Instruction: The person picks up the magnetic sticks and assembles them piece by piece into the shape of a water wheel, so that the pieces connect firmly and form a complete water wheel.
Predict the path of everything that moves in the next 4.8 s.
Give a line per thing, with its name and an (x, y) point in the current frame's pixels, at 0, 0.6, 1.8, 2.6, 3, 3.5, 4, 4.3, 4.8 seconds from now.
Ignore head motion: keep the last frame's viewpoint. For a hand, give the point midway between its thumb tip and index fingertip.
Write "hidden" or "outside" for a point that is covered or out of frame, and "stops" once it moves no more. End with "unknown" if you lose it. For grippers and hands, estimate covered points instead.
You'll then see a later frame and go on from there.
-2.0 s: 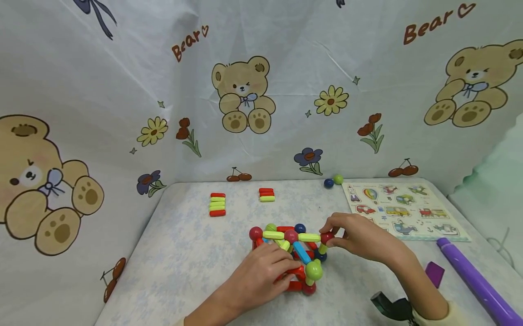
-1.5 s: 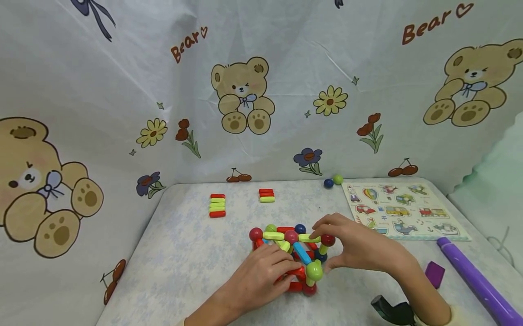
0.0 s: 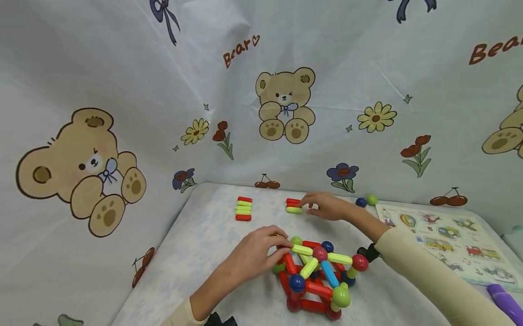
lime green magnetic stick: (294, 210) (308, 218) (364, 284) (354, 285) (356, 286) (356, 281) (352, 279) stops
left hand: (294, 252) (294, 252) (294, 253) (292, 254) (292, 253) (291, 251) (290, 267) (289, 267) (289, 272)
right hand: (306, 212) (313, 220) (365, 285) (358, 287) (358, 289) (358, 272) (354, 272) (353, 274) (342, 276)

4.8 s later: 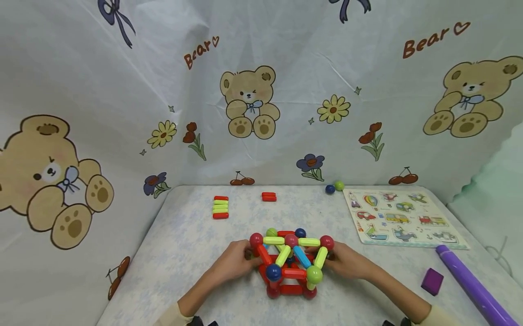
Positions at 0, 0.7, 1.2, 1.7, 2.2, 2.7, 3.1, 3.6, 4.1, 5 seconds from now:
magnetic stick-and-ball wheel structure: (292, 261) (293, 257) (292, 244) (292, 244) (293, 243) (295, 242) (296, 242) (297, 242) (298, 241) (299, 250)
lime green magnetic stick: (320, 258) (322, 254) (319, 238) (318, 240) (321, 246) (323, 253) (325, 258) (326, 263) (326, 265) (326, 278)
left hand: (266, 261) (267, 258) (270, 243) (269, 242) (270, 239) (268, 239) (272, 236) (272, 235) (274, 230) (275, 239)
right hand: (314, 257) (316, 254) (317, 242) (317, 240) (322, 240) (324, 240) (323, 240) (325, 239) (325, 237) (327, 244)

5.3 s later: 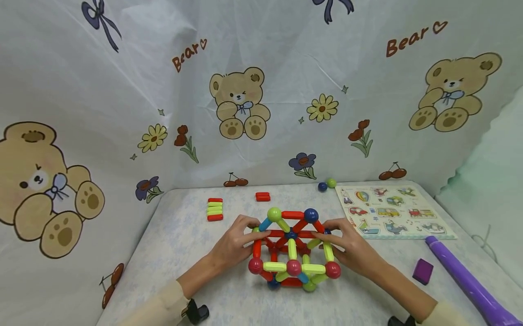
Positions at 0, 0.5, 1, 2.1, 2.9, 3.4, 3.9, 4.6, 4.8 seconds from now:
red magnetic stick: (215, 217) (215, 217) (217, 218) (262, 253) (265, 259) stops
lime green magnetic stick: (215, 213) (215, 213) (215, 213) (215, 213) (216, 214) (216, 214) (221, 216) (279, 244) (285, 254)
left hand: (269, 241) (250, 235) (220, 222) (267, 256) (251, 225) (221, 217) (227, 220) (282, 245) (289, 254)

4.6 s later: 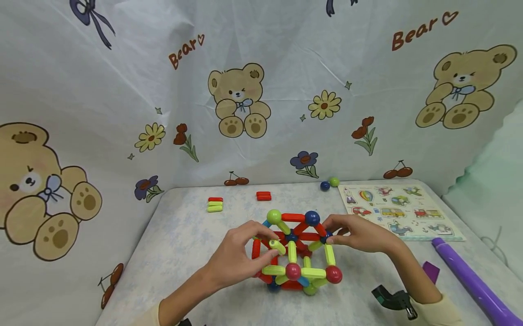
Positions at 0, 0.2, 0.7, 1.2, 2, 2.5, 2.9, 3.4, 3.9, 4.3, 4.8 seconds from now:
lime green magnetic stick: (278, 247) (284, 257) (285, 263) stops
dark blue magnetic ball: (325, 186) (325, 186) (325, 186) (325, 186) (325, 186) (324, 187) (325, 189) (321, 179) (279, 226) (272, 251) (274, 251)
left hand: (280, 248) (288, 258) (289, 263) (288, 261) (258, 245) (258, 266) (257, 270) (257, 270) (255, 270) (255, 270) (250, 260)
right hand: (326, 238) (327, 238) (322, 218) (321, 220) (327, 207) (326, 188) (327, 190) (325, 181) (283, 228) (273, 253) (286, 241)

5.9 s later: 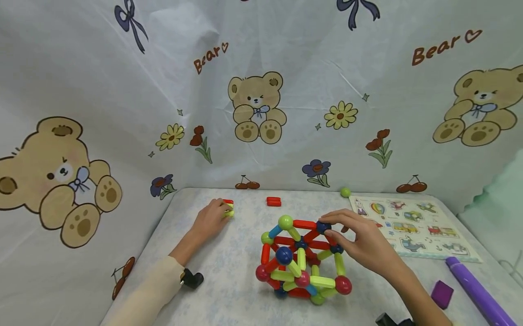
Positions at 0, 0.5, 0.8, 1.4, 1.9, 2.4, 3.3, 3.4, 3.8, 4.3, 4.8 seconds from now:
lime green magnetic stick: (229, 214) (271, 225) (306, 251) (315, 270) stops
lime green magnetic stick: (230, 206) (230, 206) (230, 206) (230, 206) (230, 206) (230, 206) (248, 202) (258, 201) (312, 241) (337, 272) (340, 276)
left hand: (234, 216) (277, 229) (314, 255) (324, 272) (316, 259) (245, 204) (253, 204) (263, 204) (317, 246) (344, 274) (346, 278)

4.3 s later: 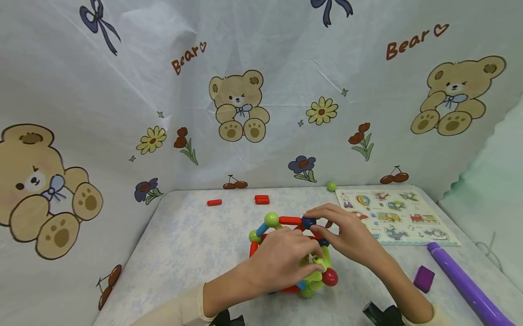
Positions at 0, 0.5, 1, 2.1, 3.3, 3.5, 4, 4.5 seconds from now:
lime green magnetic ball: (331, 187) (331, 187) (331, 187) (330, 189) (308, 251) (308, 254) stops
left hand: (327, 266) (330, 269) (318, 265) (265, 232) (264, 235) (264, 235) (264, 235) (243, 211)
right hand: (313, 226) (313, 225) (330, 203) (333, 187) (315, 253) (313, 256) (317, 257) (318, 259)

